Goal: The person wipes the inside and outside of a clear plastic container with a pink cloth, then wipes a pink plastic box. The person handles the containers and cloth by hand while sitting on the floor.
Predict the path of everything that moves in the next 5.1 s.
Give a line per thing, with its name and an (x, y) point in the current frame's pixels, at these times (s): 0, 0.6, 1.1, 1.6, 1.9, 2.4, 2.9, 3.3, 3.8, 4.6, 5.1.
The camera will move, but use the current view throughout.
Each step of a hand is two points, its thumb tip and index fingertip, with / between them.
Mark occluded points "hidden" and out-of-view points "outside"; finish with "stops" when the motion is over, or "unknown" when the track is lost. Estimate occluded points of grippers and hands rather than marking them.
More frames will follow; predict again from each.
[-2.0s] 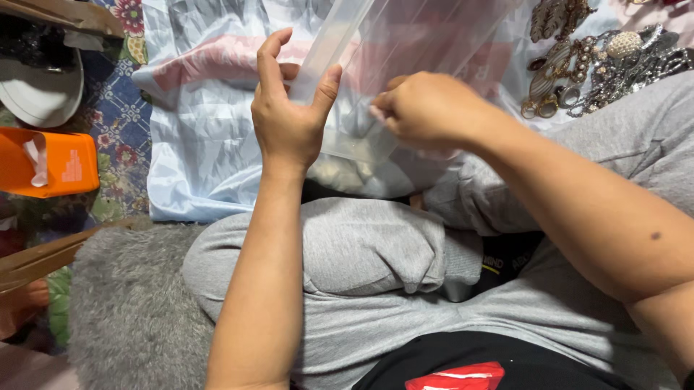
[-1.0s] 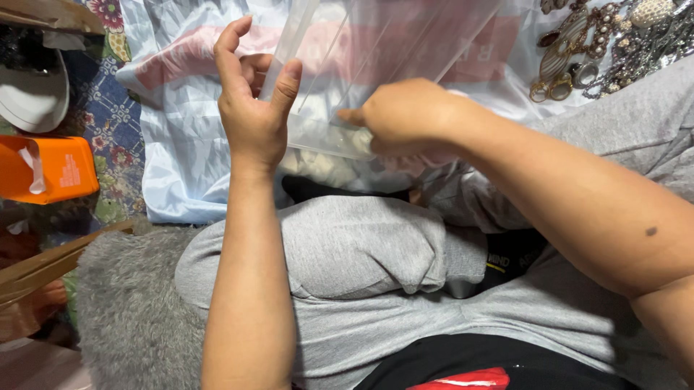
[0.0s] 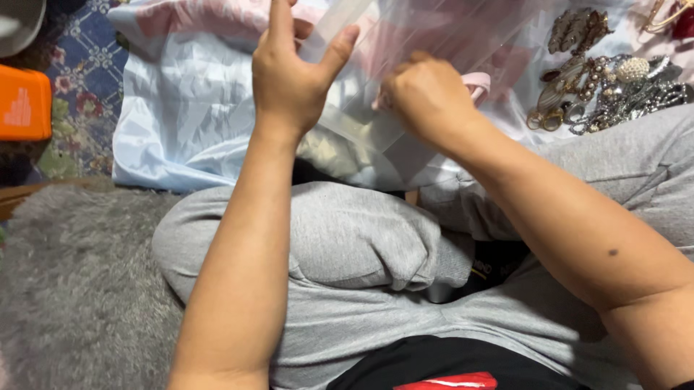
clear plastic drawer container: (418, 60) (413, 53) (421, 56) (425, 47) (421, 53) (414, 50) (418, 51) (412, 47) (411, 45) (411, 46) (401, 46)
pink cloth: (468, 89) (418, 127) (417, 152) (445, 115) (443, 126) (445, 118) (419, 147) (432, 150) (452, 113) (455, 111) (444, 118)
left hand: (355, 31)/outside (362, 33)/(302, 5) (364, 40)/(304, 6) (377, 40)/(315, 5) (374, 40)/(307, 6) (375, 36)/(311, 26) (372, 39)/(307, 28) (376, 38)/(311, 17) (373, 40)/(310, 18) (374, 42)/(314, 18) (369, 39)/(312, 19)
right hand: (386, 98)/(390, 97) (341, 105)/(341, 100) (366, 131)/(369, 132) (357, 118)/(356, 115) (378, 119)/(368, 111) (377, 127)/(368, 122) (382, 121)/(374, 119) (378, 136)/(367, 129) (376, 121)/(367, 117) (382, 141)/(369, 132) (360, 125)/(359, 120)

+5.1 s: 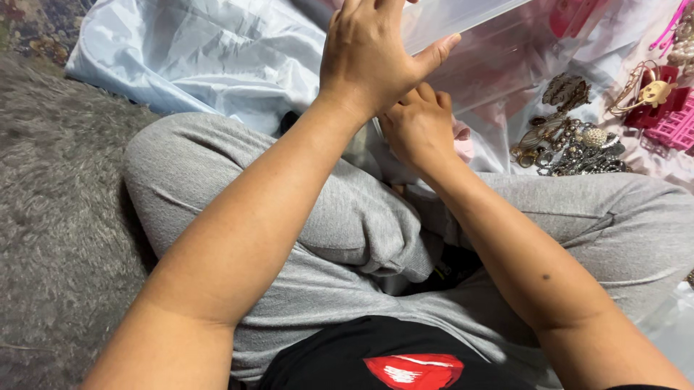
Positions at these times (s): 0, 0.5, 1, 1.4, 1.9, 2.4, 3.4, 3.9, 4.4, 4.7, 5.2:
clear plastic drawer container: (477, 61) (479, 58) (476, 63) (481, 60) (485, 56) (482, 57) (473, 55) (466, 55) (464, 59) (463, 60) (474, 57)
pink cloth: (460, 141) (465, 133) (436, 150) (464, 129) (421, 135) (419, 155) (417, 130) (453, 111) (470, 88) (458, 94) (419, 131)
right hand: (382, 118)/(383, 112) (396, 122)/(385, 115) (417, 110)/(410, 107) (395, 134)/(387, 130) (388, 93)/(385, 87) (391, 113)/(384, 110) (436, 93)/(442, 85) (494, 64)/(485, 66) (474, 68)/(493, 55) (431, 103)/(436, 86) (387, 129)/(382, 117)

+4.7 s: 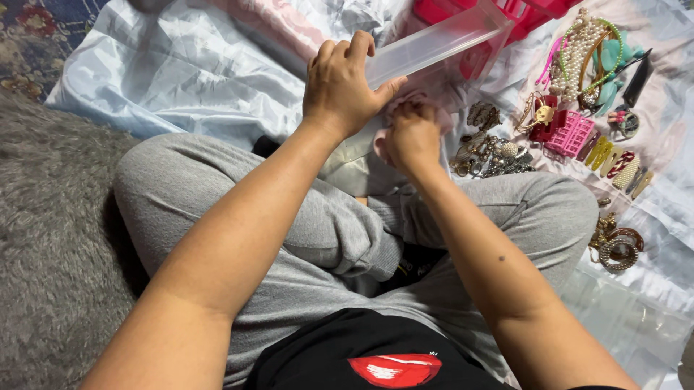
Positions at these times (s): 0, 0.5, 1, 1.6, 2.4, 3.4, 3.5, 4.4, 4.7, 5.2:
clear plastic drawer container: (414, 92) (422, 90) (429, 89) (431, 92) (428, 97) (436, 97) (435, 99) (434, 96) (426, 96) (415, 81)
pink cloth: (412, 121) (383, 154) (377, 168) (376, 175) (373, 177) (361, 176) (353, 163) (349, 157) (347, 168) (350, 160)
left hand: (402, 82)/(370, 49) (404, 80)/(368, 48) (405, 84)/(370, 53) (409, 89)/(377, 59) (408, 89)/(373, 61) (407, 93)/(376, 66) (407, 95)/(375, 66) (394, 90)/(366, 62) (385, 85)/(362, 60) (377, 90)/(341, 14)
right hand: (391, 130)/(393, 115) (354, 154)/(349, 144) (357, 159)/(349, 146) (357, 157)/(350, 147) (353, 154)/(346, 144) (360, 147)/(351, 137) (365, 146)/(356, 131) (354, 152)/(348, 141) (358, 170)/(360, 149) (353, 149)/(359, 144)

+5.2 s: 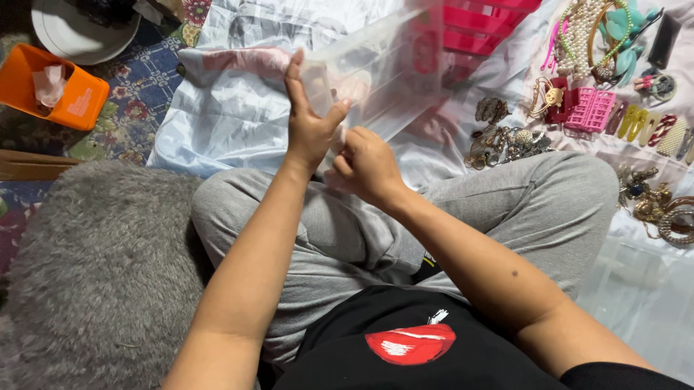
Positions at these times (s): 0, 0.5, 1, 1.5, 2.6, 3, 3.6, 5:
clear plastic drawer container: (377, 89) (385, 111) (386, 108) (389, 108) (396, 109) (392, 108) (389, 108) (385, 115)
pink cloth: (340, 168) (351, 176) (366, 156) (360, 160) (391, 165) (398, 162) stops
left hand: (346, 105)/(302, 55) (344, 115)/(335, 65) (340, 117)/(334, 65) (344, 119)/(342, 67) (357, 121)/(360, 71) (352, 119)/(355, 69) (355, 118)/(359, 69) (350, 120)/(351, 72)
right hand: (341, 158)/(346, 153) (347, 157)/(344, 155) (334, 182)/(326, 172) (348, 192)/(333, 176) (400, 143)/(398, 137) (401, 130)/(406, 128) (399, 133)/(401, 116) (405, 133)/(406, 130)

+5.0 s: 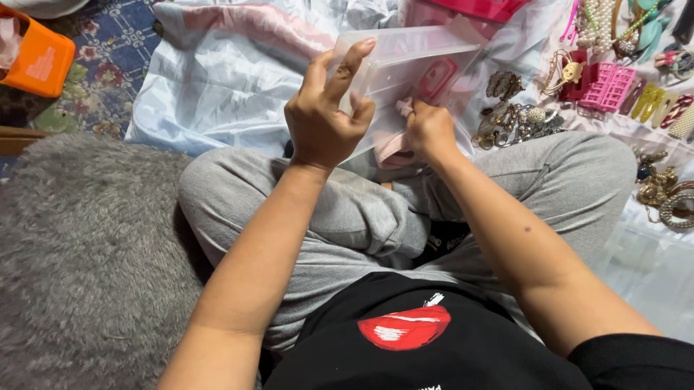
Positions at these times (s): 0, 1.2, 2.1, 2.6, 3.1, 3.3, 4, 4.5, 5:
clear plastic drawer container: (401, 92) (394, 84) (378, 87) (370, 88) (373, 88) (371, 89) stops
pink cloth: (398, 144) (402, 143) (405, 139) (418, 141) (420, 106) (413, 108) (413, 102) (406, 83) (407, 84)
left hand: (359, 96)/(366, 39) (364, 95)/(363, 41) (346, 92)/(349, 36) (346, 91)/(342, 37) (341, 93)/(344, 35) (341, 94)/(344, 36) (342, 91)/(346, 35) (345, 90)/(343, 31) (339, 85)/(337, 23)
right hand: (408, 109)/(409, 105) (405, 100)/(401, 99) (404, 104)/(399, 95) (421, 115)/(412, 103) (438, 73)/(440, 63) (419, 84)/(421, 62) (428, 69)/(427, 51) (408, 62)/(410, 25) (419, 66)/(416, 33)

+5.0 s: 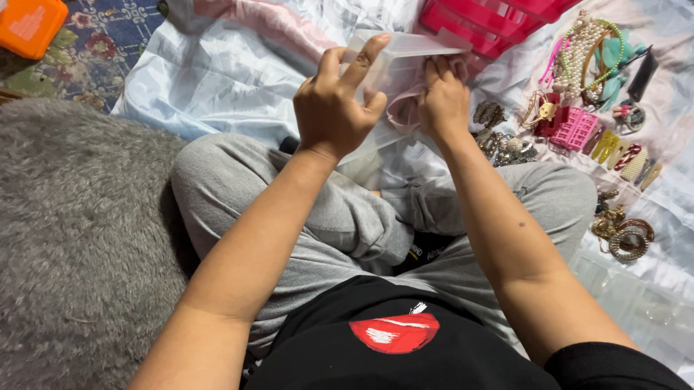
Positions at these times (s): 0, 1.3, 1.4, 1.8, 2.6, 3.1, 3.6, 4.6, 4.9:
clear plastic drawer container: (397, 95) (406, 96) (403, 94) (407, 89) (409, 95) (409, 98) (411, 99) (426, 106) (439, 108)
pink cloth: (414, 104) (442, 88) (441, 83) (424, 59) (438, 77) (440, 83) (431, 64) (459, 95) (451, 136)
left hand: (367, 90)/(384, 33) (365, 86)/(371, 24) (364, 85)/(370, 24) (368, 89)/(380, 31) (373, 92)/(396, 35) (370, 92)/(397, 38) (380, 91)/(361, 16) (391, 107)/(401, 40) (397, 113)/(399, 42)
right hand: (427, 90)/(430, 60) (449, 92)/(453, 69) (462, 84)/(466, 53) (422, 54)/(424, 24) (450, 66)/(453, 45) (462, 67)/(466, 45) (410, 95)/(418, 50) (455, 110)/(457, 63) (481, 120)/(486, 76)

